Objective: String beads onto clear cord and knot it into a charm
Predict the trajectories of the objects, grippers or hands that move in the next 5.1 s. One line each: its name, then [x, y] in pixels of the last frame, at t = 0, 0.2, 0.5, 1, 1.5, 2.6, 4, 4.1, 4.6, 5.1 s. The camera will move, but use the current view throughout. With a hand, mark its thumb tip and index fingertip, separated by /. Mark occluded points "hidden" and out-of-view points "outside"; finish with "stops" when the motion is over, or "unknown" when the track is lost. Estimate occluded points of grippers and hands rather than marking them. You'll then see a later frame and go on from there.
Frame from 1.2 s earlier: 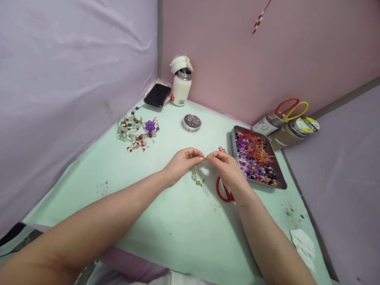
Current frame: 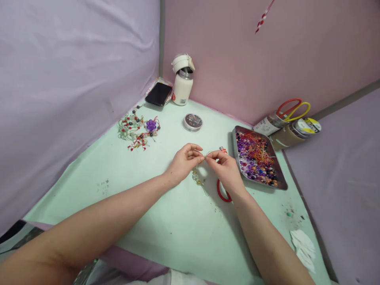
left hand: [205, 158]/[201, 151] [204, 158]/[201, 150] [203, 157]/[200, 150] [203, 157]/[199, 150] [202, 157]/[198, 151] [206, 158]/[204, 154] [207, 158]/[204, 154] [207, 159]/[204, 155] stops

